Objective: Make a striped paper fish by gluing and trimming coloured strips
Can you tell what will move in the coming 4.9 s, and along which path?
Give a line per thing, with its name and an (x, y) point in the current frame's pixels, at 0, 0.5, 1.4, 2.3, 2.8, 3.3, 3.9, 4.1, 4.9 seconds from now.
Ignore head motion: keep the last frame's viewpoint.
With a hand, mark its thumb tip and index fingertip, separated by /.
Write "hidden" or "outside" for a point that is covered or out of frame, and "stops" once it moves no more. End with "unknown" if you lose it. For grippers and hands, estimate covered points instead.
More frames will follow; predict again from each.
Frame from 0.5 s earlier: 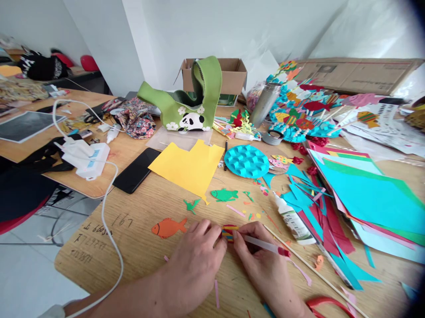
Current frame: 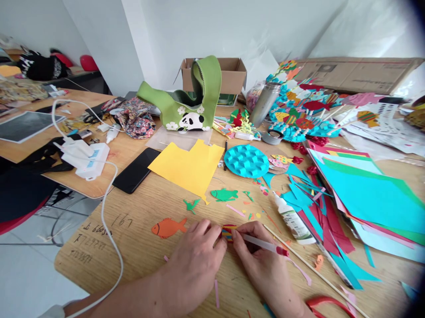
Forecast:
white pen with red cap: (263, 244) (263, 244) (267, 244) (265, 243) (264, 243) (287, 252) (276, 244) (282, 248) (270, 262)
right hand: (233, 233)/(236, 239) (233, 232)/(236, 240) (236, 230)/(240, 238) (234, 229)/(237, 237) (234, 231)/(238, 238) (247, 232)/(251, 238) (242, 229)/(247, 237) (245, 230)/(249, 238) (240, 239)/(243, 248)

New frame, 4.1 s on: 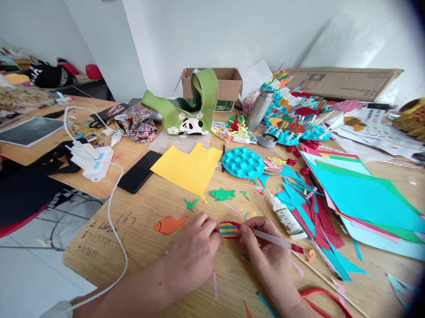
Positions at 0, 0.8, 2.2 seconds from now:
white pen with red cap: (274, 239) (263, 254) (260, 239)
right hand: (241, 225)/(245, 233) (236, 233)/(239, 242) (234, 227)/(235, 235)

